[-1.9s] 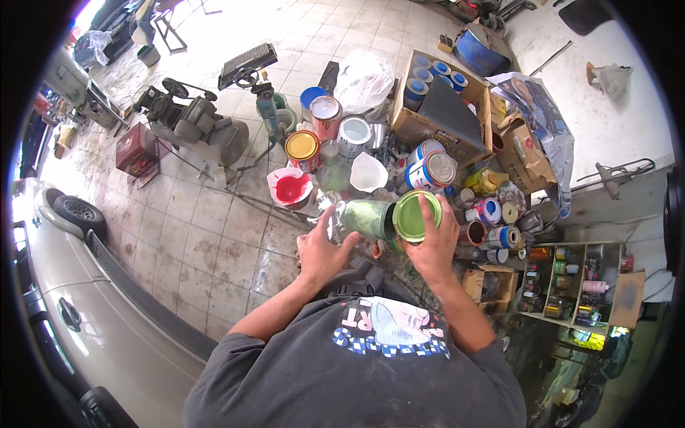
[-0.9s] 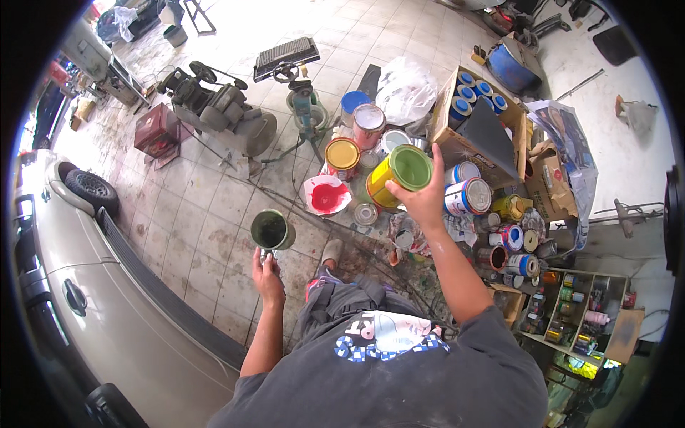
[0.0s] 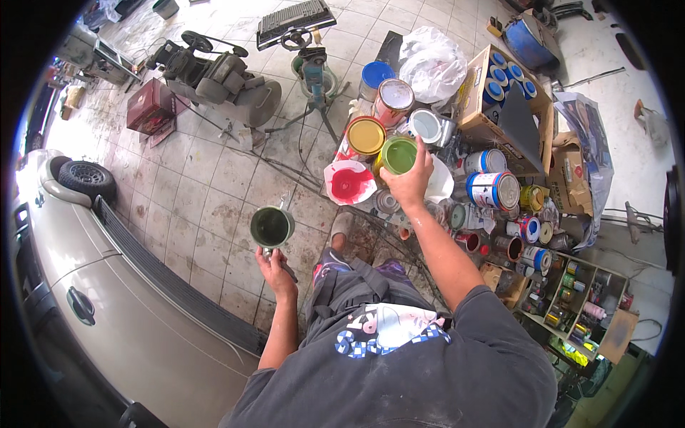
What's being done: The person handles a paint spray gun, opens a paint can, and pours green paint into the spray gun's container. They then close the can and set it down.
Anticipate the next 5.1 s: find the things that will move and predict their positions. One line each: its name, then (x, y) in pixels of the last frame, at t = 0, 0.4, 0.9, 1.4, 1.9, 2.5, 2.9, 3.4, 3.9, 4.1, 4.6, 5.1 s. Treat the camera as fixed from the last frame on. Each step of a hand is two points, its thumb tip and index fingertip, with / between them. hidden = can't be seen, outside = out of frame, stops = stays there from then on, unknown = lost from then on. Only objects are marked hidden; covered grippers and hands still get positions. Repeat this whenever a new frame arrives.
spray gun with green-stained cup: (272, 230) (285, 214) (287, 206) (278, 207) (320, 240) (358, 234) (369, 220) (398, 271) (415, 278) (420, 283) (424, 297) (450, 302)
open yellow can of green paint: (397, 156) (391, 164) (393, 167) (398, 171) stops
small silver-topped can: (386, 202) (386, 202) (386, 202) (387, 203) (413, 217) (437, 257) (496, 230) (499, 222) stops
left hand: (277, 253)/(267, 244) (284, 233)/(275, 222) (280, 224)/(271, 211) (281, 232)/(271, 222) (311, 263)/(298, 248) (337, 245)/(335, 227) (361, 241)/(359, 232) (397, 289)/(394, 283) (410, 293)/(408, 283) (415, 297)/(415, 286) (421, 314)/(417, 305) (449, 317)/(446, 313)
right hand: (385, 169)/(421, 137) (382, 177)/(411, 144) (381, 180)/(403, 145) (378, 217)/(404, 195) (398, 236)/(415, 208) (427, 263)/(453, 246) (485, 233)/(505, 230) (483, 238)/(500, 231) (512, 263)/(526, 266) (510, 270)/(526, 271) (510, 265)/(524, 264) (531, 262)/(536, 250)

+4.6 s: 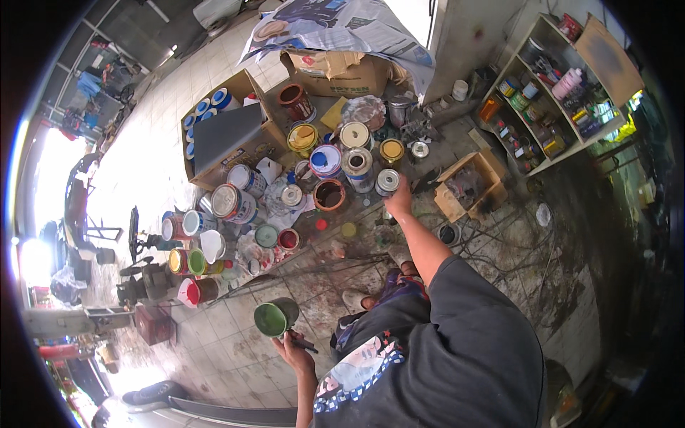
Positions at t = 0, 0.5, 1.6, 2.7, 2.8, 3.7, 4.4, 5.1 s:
spray gun with green-stained cup: (276, 319) (302, 304) (328, 295) (324, 297) (323, 298) (339, 286) (315, 292) (281, 306)
left hand: (286, 332)/(280, 327) (317, 316)/(312, 314) (337, 309)/(327, 304) (337, 308)/(327, 304) (336, 310)/(327, 307) (346, 302)/(338, 298) (329, 304)/(323, 302) (286, 319)/(276, 316)
right hand: (387, 193)/(399, 173) (392, 167)/(380, 153) (383, 163)/(379, 153) (341, 148)/(337, 136) (342, 147)/(338, 135) (356, 148)/(340, 140) (391, 166)/(377, 148) (248, 145)/(242, 135)

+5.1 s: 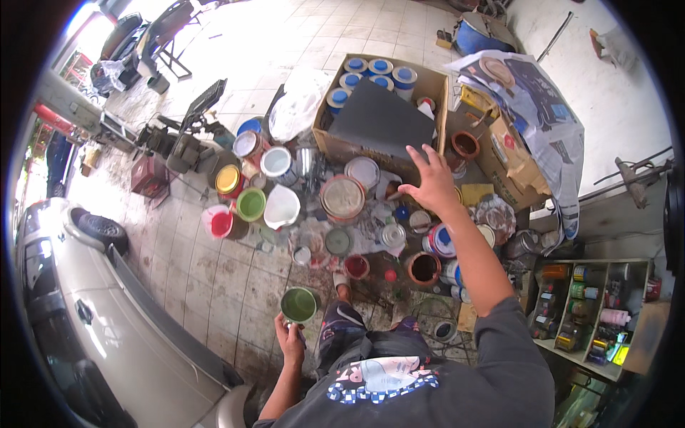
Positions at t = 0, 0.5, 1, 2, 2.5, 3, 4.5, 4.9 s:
spray gun with green-stained cup: (299, 307) (268, 276) (268, 279) (255, 275) (259, 271) (264, 281) (309, 227) (307, 223)
dark gray sandpaper sheet: (383, 120) (365, 36) (377, 84) stops
small blue and white can: hidden hidden hidden hidden hidden hidden (451, 246) (447, 284)
red plastic cap: hidden hidden hidden hidden hidden hidden (474, 247) (467, 288)
left hand: (294, 322)/(286, 311) (262, 291)/(257, 278) (262, 292)/(258, 282) (251, 292)/(249, 284) (255, 287)/(252, 278) (260, 298)/(257, 288) (300, 246)/(295, 234) (317, 240)/(299, 235)
right hand: (412, 169)/(416, 155) (413, 87)/(408, 70) (394, 159)/(415, 160) (419, 156)/(424, 145) (436, 140)/(430, 135) (430, 154)/(429, 149) (470, 247)/(477, 241) (463, 287)/(471, 280)

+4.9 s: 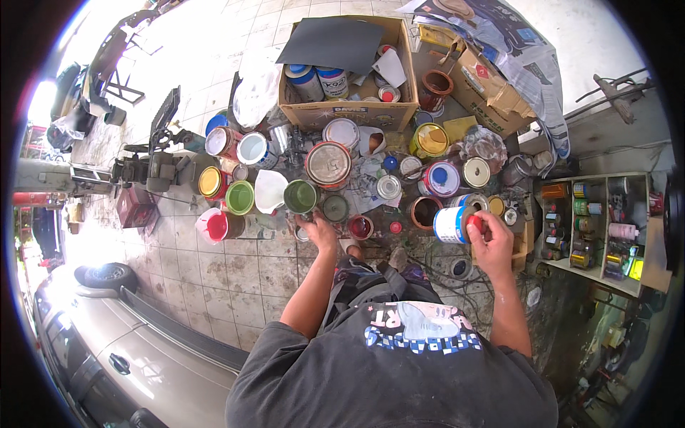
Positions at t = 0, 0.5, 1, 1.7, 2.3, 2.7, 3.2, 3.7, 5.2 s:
small blue and white can: (454, 225) (437, 248) (439, 249) (471, 339) (452, 308) (421, 288) (421, 257) (410, 250) (394, 215)
red plastic cap: (475, 225) (453, 246) (440, 231) hidden hidden (416, 279) (394, 248) hidden hidden
left hand: (314, 212)/(296, 213) (323, 215)/(292, 216) (441, 267)/(418, 217) (484, 328)/(475, 310) (453, 301)/(453, 286) (419, 283)/(414, 268) (393, 239)/(398, 247) (386, 249)/(384, 235) (388, 206)/(386, 207)
right hand: (470, 225)/(477, 216) (449, 249)/(455, 237) (428, 258)/(451, 217) (486, 331)/(450, 309) (441, 315)/(441, 277) (409, 293)/(420, 264) (408, 262)/(427, 246) (395, 256)/(417, 238) (394, 225)/(396, 218)

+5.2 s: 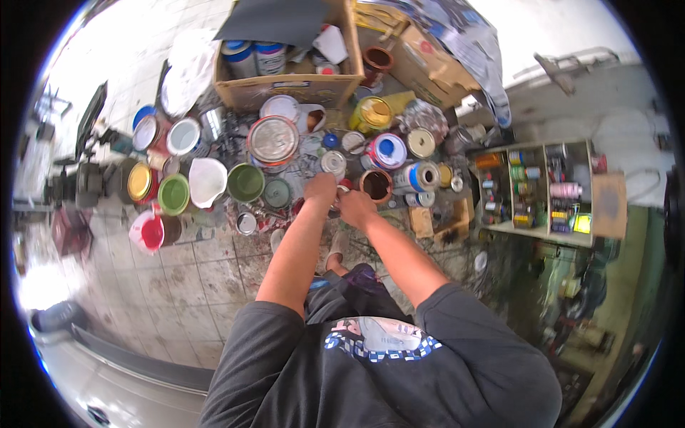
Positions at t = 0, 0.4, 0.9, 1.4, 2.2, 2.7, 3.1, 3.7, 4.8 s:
paint-stained white rag: (424, 118) (424, 118) (424, 118) (424, 118) (424, 118) (424, 118) (416, 118) (457, 106) (422, 208)
left hand: (331, 186)/(328, 187) (328, 186)/(326, 186) (331, 191)/(328, 186) (334, 188)/(329, 187) (333, 186)/(332, 187) (305, 177)/(305, 174) (323, 165)/(320, 148) (413, 70)/(417, 70) (422, 168)/(444, 176)
right hand: (340, 205)/(341, 197) (339, 205)/(338, 202) (334, 204)/(343, 207) (339, 203)/(343, 208) (400, 213)/(406, 222) (386, 178)/(393, 177) (429, 119)/(429, 116) (480, 110)/(482, 106) (470, 279)/(467, 277)

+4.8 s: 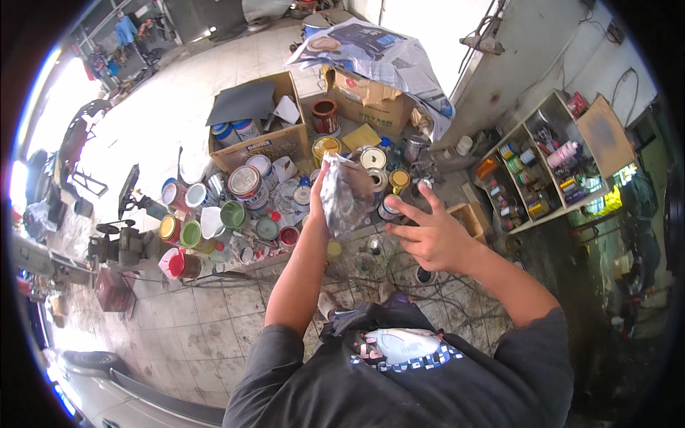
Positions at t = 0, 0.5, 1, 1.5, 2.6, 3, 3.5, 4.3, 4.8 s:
paint-stained white rag: (347, 196) (423, 227) (403, 206) (420, 207) (410, 176) (423, 174) (406, 167) (397, 174) (388, 181)
left hand: (326, 162)/(356, 164) (436, 202)/(428, 197) (378, 168)/(400, 172) (389, 181)/(395, 153) (409, 234)/(409, 224) (405, 213)/(403, 202) (404, 215)/(412, 201) (446, 218)/(442, 170) (446, 202)/(463, 185)
right hand: (416, 248)/(415, 247) (448, 261)/(435, 263) (412, 236)/(398, 206) (450, 186)/(420, 175) (412, 181)/(411, 165) (453, 156)/(424, 149) (415, 156)/(410, 145) (410, 168)/(406, 155) (409, 171)/(397, 158)

